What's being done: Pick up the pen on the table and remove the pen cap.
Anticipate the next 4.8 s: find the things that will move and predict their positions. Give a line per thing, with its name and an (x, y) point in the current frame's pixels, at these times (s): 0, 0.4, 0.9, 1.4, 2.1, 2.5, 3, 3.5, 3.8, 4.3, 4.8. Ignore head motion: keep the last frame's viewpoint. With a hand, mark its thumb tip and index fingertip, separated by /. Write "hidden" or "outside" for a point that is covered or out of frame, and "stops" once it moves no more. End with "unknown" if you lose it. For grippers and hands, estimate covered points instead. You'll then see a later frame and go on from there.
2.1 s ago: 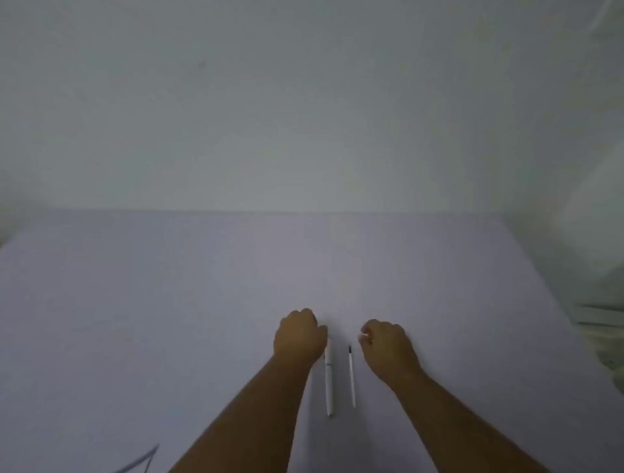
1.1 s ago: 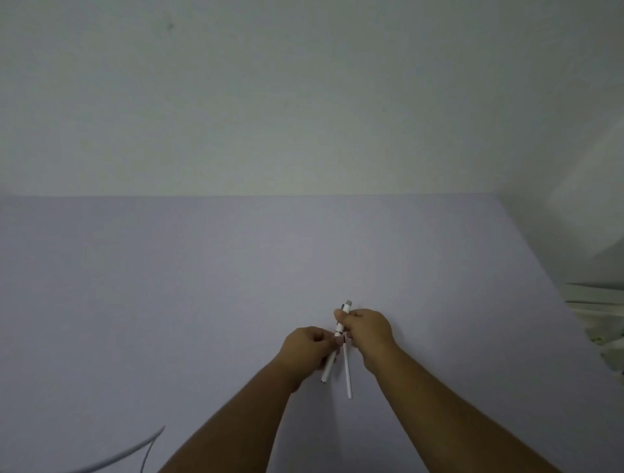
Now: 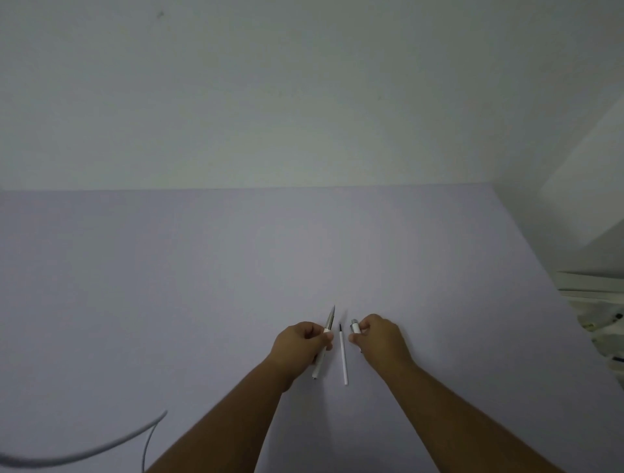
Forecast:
white pen barrel: (321, 355) (325, 344) (329, 326) (333, 325) (336, 323) (338, 325) (339, 326) (341, 324) (339, 325) (333, 333) (331, 339)
silver pen tip section: (331, 318) (341, 314) (344, 312) (343, 315) (346, 313) (354, 313) (353, 315) (361, 305) (365, 299) (378, 334) (371, 337)
clear refill with dark ink: hidden hidden hidden hidden hidden hidden hidden hidden (351, 314) (347, 319) (345, 326)
left hand: (330, 329)/(331, 336) (334, 324)/(333, 337) (332, 318)/(339, 329) (333, 319)/(340, 329) (337, 317)/(342, 325) (338, 320)/(342, 329) (340, 319)/(344, 329) (342, 317)/(346, 328) (342, 317)/(351, 317) (337, 327)/(346, 329) (335, 334)/(343, 335)
right hand: (350, 333)/(359, 330) (331, 310)/(341, 325) (334, 307)/(336, 318) (339, 306)/(337, 312) (342, 303)/(342, 312) (345, 309)/(343, 309) (346, 306)/(344, 308) (354, 306)/(352, 297) (359, 297)/(364, 285) (377, 337)/(373, 330) (376, 336)/(373, 334)

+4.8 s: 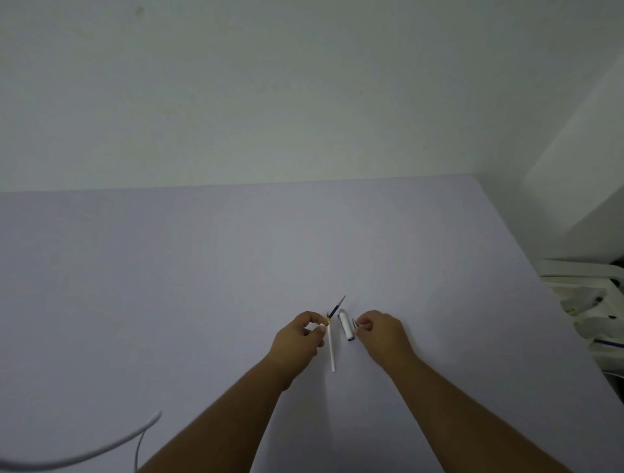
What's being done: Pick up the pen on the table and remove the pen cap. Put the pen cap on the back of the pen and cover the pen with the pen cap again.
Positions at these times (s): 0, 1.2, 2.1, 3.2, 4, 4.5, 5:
white pen barrel: (317, 328) (314, 325) (298, 328) (321, 325) (313, 327) (321, 323) (319, 321)
silver pen tip section: (357, 326) (358, 324) (358, 324) hidden hidden (351, 286) (342, 293)
white pen refill: (331, 342) (331, 342) (329, 336) (330, 315) (320, 317) (329, 315) (326, 313)
clear refill with dark ink: (331, 315) (372, 332) (368, 348) stops
left hand: (321, 323)/(329, 323) (320, 320)/(324, 319) (302, 324)/(304, 326) (324, 324)/(326, 325) (317, 325)/(323, 320) (324, 322)/(329, 319) (324, 319)/(324, 314)
right hand: (362, 325)/(360, 323) (372, 318)/(376, 327) (337, 336)/(338, 332) (340, 297)/(340, 308) (356, 312)/(362, 323) (357, 281)/(349, 286) (346, 291)/(340, 290)

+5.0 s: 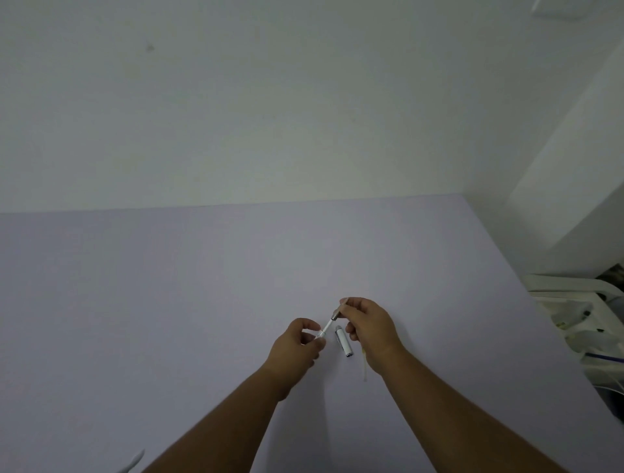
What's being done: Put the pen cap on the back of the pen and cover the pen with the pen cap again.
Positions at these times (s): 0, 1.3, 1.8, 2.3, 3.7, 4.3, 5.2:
white pen barrel: (318, 337) (324, 328) (326, 329) (327, 330) (323, 329) (303, 351) (316, 349)
white pen cap with clip: (344, 342) (344, 342) (344, 342) (344, 342) (344, 342) (338, 330) (326, 304)
silver pen tip section: (339, 309) (339, 317) (341, 315) (341, 319) (333, 316) (310, 315) hidden
left hand: (323, 335)/(322, 330) (328, 328)/(327, 329) (329, 327)/(328, 329) (331, 328)/(329, 330) (326, 330)/(322, 329) (309, 339)/(311, 336) (322, 335)/(325, 334)
right hand: (344, 307)/(338, 306) (330, 306)/(333, 317) (333, 306)/(332, 312) (329, 307)/(337, 323) (330, 303)/(330, 312) (337, 324)/(343, 324) (320, 301)/(321, 303)

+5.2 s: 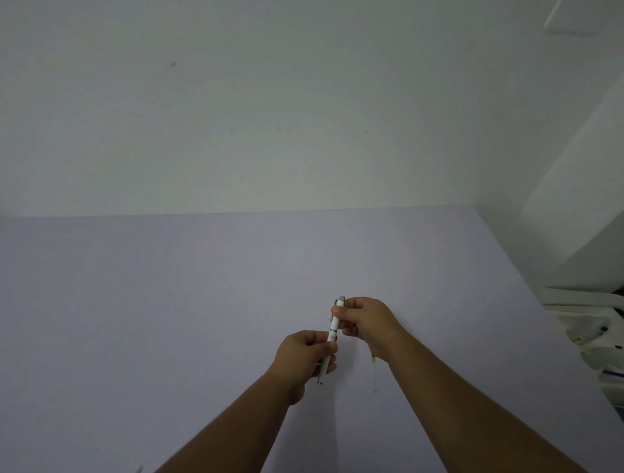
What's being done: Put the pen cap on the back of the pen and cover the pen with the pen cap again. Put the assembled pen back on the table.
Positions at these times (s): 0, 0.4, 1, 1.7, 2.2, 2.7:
white pen barrel: (327, 358) (329, 358) (321, 370) stops
white pen cap with clip: (337, 313) (338, 313) (324, 332) stops
clear refill with dark ink: (373, 361) (373, 361) (366, 352) (341, 349) stops
left hand: (333, 344)/(336, 344) (335, 344)/(337, 343) (325, 353)/(321, 348) (327, 353)/(320, 349) stops
right hand: (331, 310)/(332, 312) (333, 309)/(333, 313) (373, 353)/(373, 355) (346, 351)/(348, 353) (341, 350)/(346, 353) (342, 348)/(347, 353)

